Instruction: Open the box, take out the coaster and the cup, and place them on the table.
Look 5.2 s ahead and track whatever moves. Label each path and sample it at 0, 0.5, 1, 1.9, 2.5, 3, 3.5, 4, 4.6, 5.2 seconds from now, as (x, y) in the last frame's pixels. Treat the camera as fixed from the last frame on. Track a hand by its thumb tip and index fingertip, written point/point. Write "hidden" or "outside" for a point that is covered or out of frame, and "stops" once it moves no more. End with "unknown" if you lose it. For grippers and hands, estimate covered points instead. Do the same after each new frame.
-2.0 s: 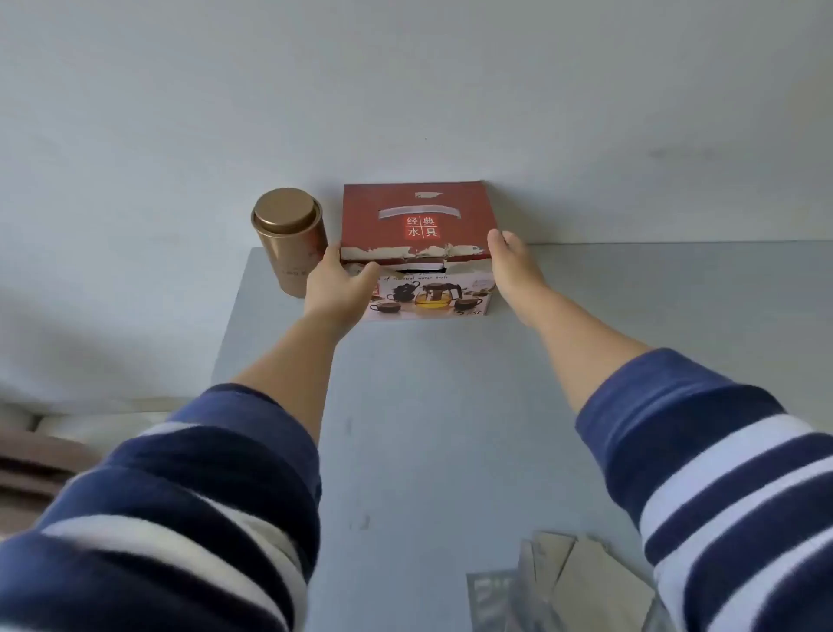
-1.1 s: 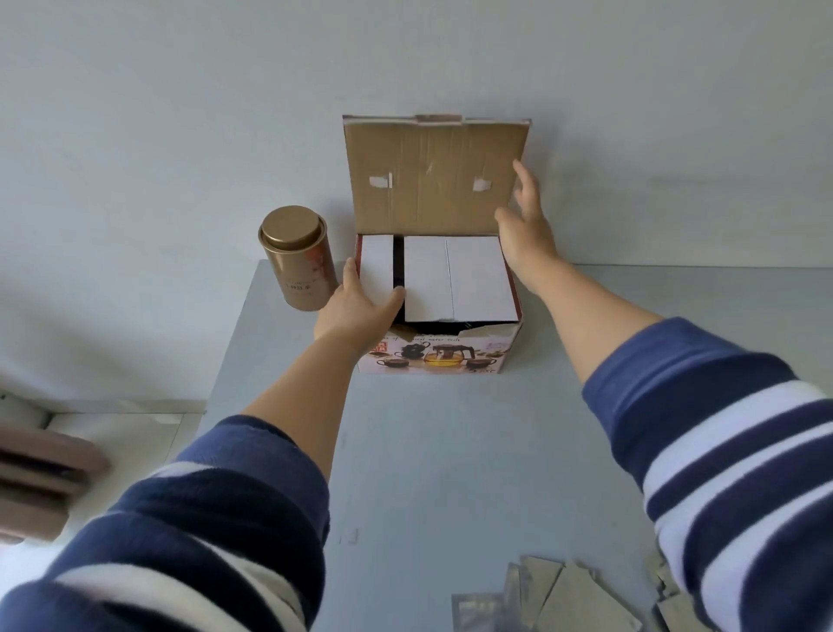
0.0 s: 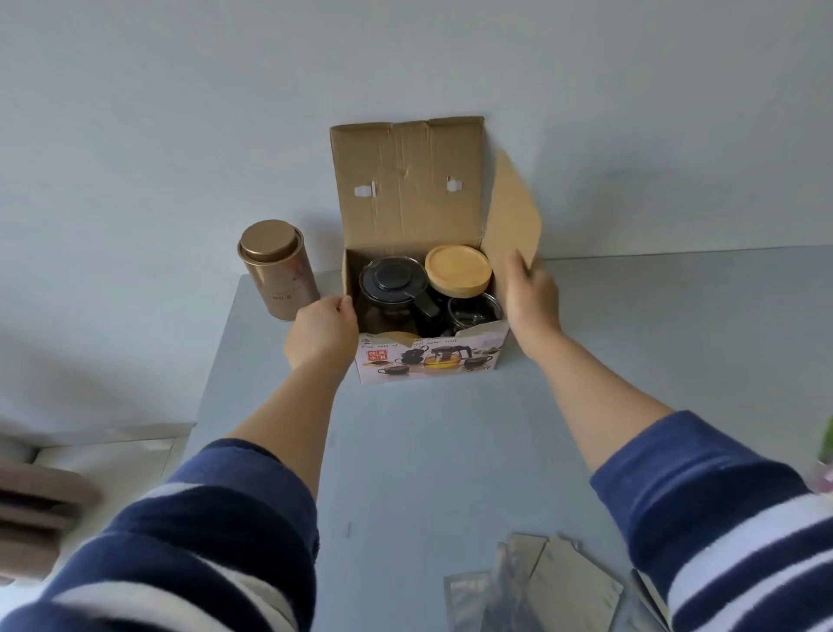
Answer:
round wooden coaster: (458, 267) (458, 267) (452, 265) (448, 268) (551, 270) (703, 286) (682, 270) (678, 268) (732, 332) (734, 327)
round wooden coaster: (394, 339) (394, 339) hidden hidden (457, 272) (642, 289) (636, 277) (625, 270) (668, 336) (667, 328)
round wooden coaster: (458, 284) (458, 284) (455, 277) (452, 279) (556, 281) (711, 292) (687, 274) stops
round wooden coaster: hidden hidden hidden hidden (456, 281) (640, 298) (635, 285) (624, 275) stops
left hand: (343, 293)/(350, 315) (347, 308)/(334, 286) (393, 336)/(370, 333) (429, 325)/(372, 320) (499, 277)/(424, 268) (669, 304)/(614, 290) (657, 293)/(613, 280) (647, 284)/(593, 259) (694, 352)/(630, 324) (599, 293)/(567, 264)
right hand: (511, 247)/(506, 248) (510, 333)/(514, 332) (442, 294)/(453, 257) (439, 287)/(450, 258) (534, 298)/(574, 251) (689, 305)/(725, 270) (670, 286)/(706, 253) (672, 281)/(701, 260) (729, 350)/(759, 321) (688, 306)/(695, 274)

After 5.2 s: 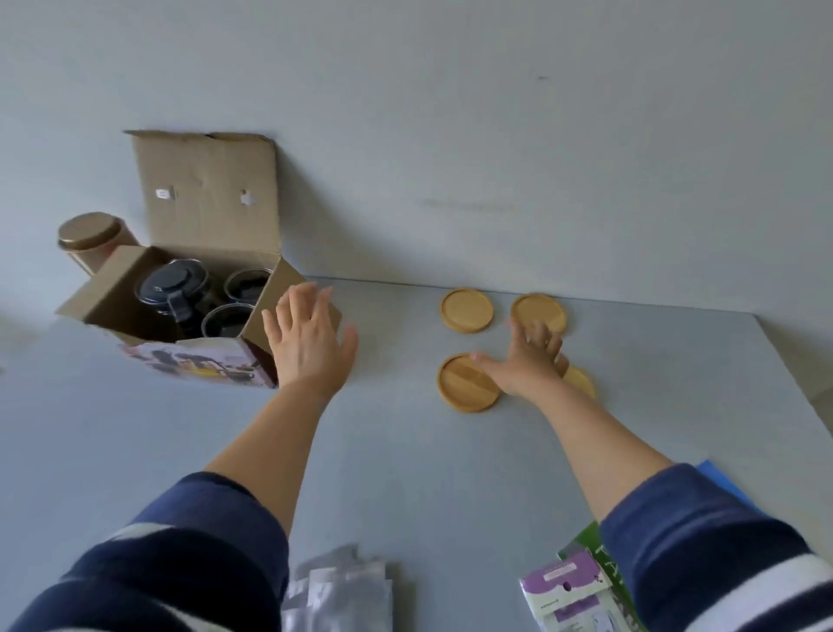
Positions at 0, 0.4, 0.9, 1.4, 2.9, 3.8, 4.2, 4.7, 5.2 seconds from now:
glass cup with black handle: (249, 285) (249, 285) (252, 282) (254, 237) (540, 301) (544, 306) stops
glass cup with black handle: (228, 322) (228, 322) (256, 321) (229, 298) (463, 298) stops
glass cup with black handle: hidden hidden hidden hidden (250, 294) (251, 306) (248, 305) (249, 235) (389, 291)
glass cup with black handle: hidden hidden hidden hidden (231, 327) (249, 336) (288, 350) (246, 333) (251, 333)
left hand: (349, 321)/(325, 287) (227, 329)/(193, 303) (256, 336)/(208, 300) (246, 314)/(205, 285) (405, 271)/(392, 244) (237, 345)/(229, 336) (277, 357)/(272, 360) (228, 322)/(226, 311) (238, 329)/(241, 330)
right hand: (471, 351)/(510, 319) (243, 290)/(274, 271) (225, 300)/(287, 268) (216, 251)/(289, 222) (503, 287)/(566, 269) (254, 304)/(253, 279) (248, 305)/(250, 279) (253, 269)/(263, 198) (375, 311)/(411, 263)

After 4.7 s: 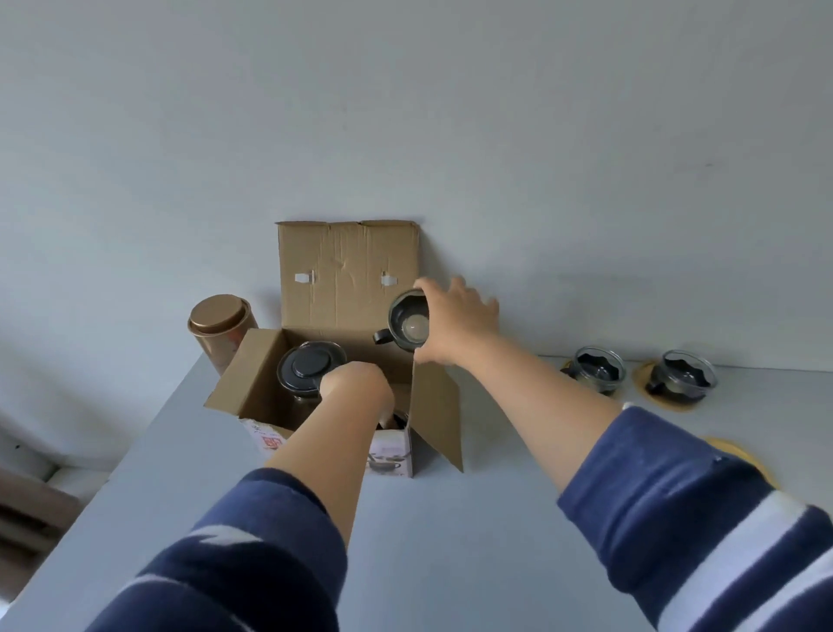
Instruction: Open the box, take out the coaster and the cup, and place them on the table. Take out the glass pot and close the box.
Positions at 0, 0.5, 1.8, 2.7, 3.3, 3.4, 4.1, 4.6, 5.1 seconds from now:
glass cup with black handle: (413, 321) (553, 373) (608, 402) (748, 465) (739, 456) stops
glass cup with black handle: (391, 420) (386, 417) (386, 351) (632, 454) stops
glass teapot with black lid: (311, 371) (311, 371) (311, 371) (311, 371) (311, 371) (311, 371) (311, 371) (308, 369) (374, 312)
left hand: (373, 409)/(364, 396) (375, 414)/(372, 413) (413, 358)/(361, 341) (660, 486)/(618, 418) (662, 473)/(608, 388) (633, 445)/(586, 377) (308, 382)/(272, 340) (331, 423)/(268, 355) (329, 425)/(266, 358)
right hand: (415, 355)/(418, 283) (545, 396)/(565, 341) (597, 429)/(615, 375) (735, 493)/(751, 433) (722, 489)/(752, 402) (706, 474)/(731, 381) (373, 376)/(372, 360) (327, 395)/(340, 412) (408, 312)/(412, 337)

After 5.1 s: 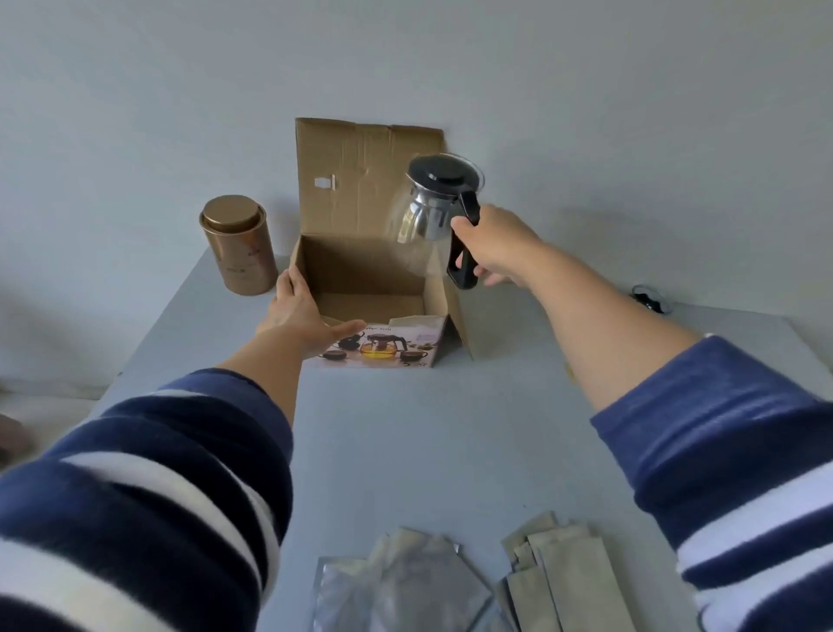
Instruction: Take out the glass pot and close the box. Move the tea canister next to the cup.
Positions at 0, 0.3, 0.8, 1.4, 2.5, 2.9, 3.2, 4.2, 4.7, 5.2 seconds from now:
red cardboard tea set box: (371, 284) (367, 283) (367, 285) (350, 290) (353, 293) (355, 295) (351, 298) (362, 288) (366, 280) (366, 280)
glass teapot with black lid: (436, 212) (518, 253) (508, 292) stops
left hand: (364, 324)/(297, 261) (364, 323)/(294, 261) (363, 322)/(299, 262) (259, 302)/(230, 281) (290, 303)/(276, 268) (292, 303)/(277, 265) (289, 297)/(279, 252) (295, 289)/(277, 268) (251, 360)/(232, 338) (243, 382)/(230, 351)
right hand: (459, 218)/(455, 244) (522, 263)/(525, 278) (512, 300)/(524, 311) (434, 337)/(435, 342) (373, 225)/(392, 211) (396, 182)/(421, 179) (408, 244)/(423, 224) (414, 297)/(408, 279) (279, 245)/(264, 235) (202, 252)/(270, 228)

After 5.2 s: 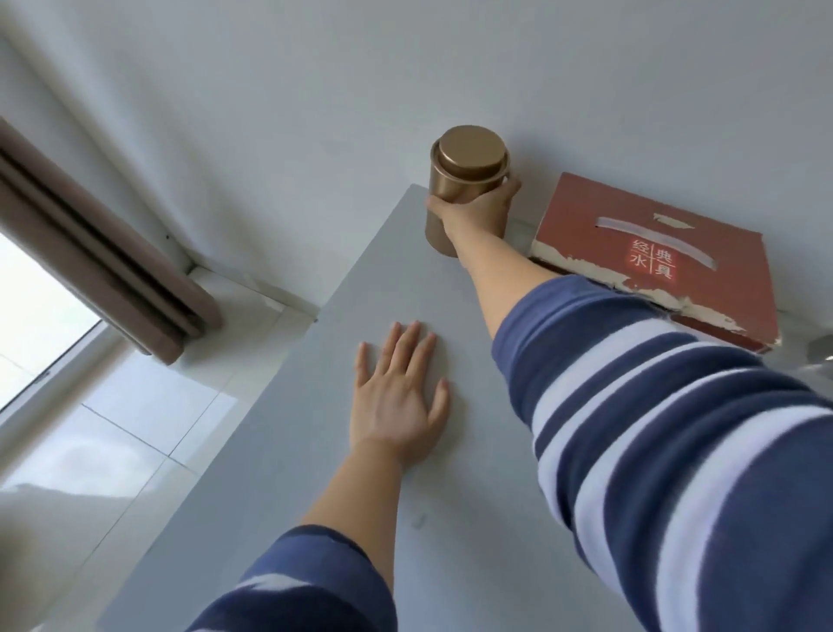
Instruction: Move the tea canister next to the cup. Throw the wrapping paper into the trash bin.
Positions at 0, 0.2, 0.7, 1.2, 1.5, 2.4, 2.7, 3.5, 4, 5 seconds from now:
gold tea canister: (466, 189) (453, 184) outside outside outside outside stops
left hand: (441, 374)/(429, 327) (431, 375)/(419, 328) (669, 457)/(650, 421) outside outside outside outside outside outside outside
right hand: (424, 197)/(502, 178) (407, 185)/(482, 158) outside outside outside outside outside outside outside unknown

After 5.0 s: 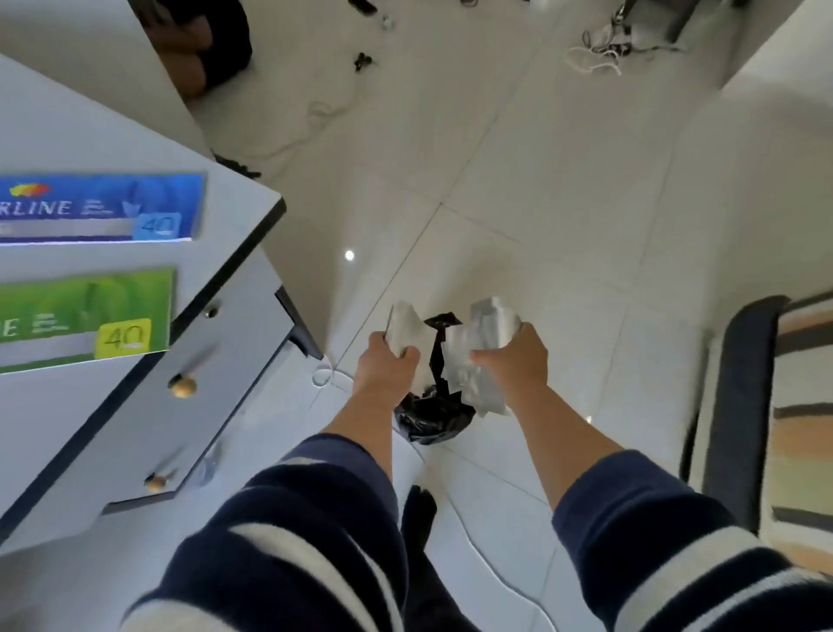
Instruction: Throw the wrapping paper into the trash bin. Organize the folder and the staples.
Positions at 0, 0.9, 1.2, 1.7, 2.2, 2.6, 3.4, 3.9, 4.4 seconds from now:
bunch of silver foil wrappers: (409, 334) (418, 378) (418, 378) hidden hidden hidden hidden hidden hidden
bunch of silver foil wrappers: (479, 354) (439, 374) (439, 374) hidden hidden hidden hidden hidden hidden
green Paperline receipt book: (81, 319) (81, 319) (81, 319) (43, 326) (78, 330) outside (3, 338) outside outside
blue Paperline receipt book: (99, 207) (99, 207) (99, 207) (99, 207) (99, 207) (99, 207) (89, 239) outside outside
left hand: (409, 346)/(391, 342) (413, 308)/(403, 299) (268, 220)/(269, 205) outside outside outside outside outside outside
right hand: (472, 351)/(505, 334) (450, 293)/(450, 300) (316, 198)/(329, 188) outside outside outside (12, 234)/(53, 180) outside outside

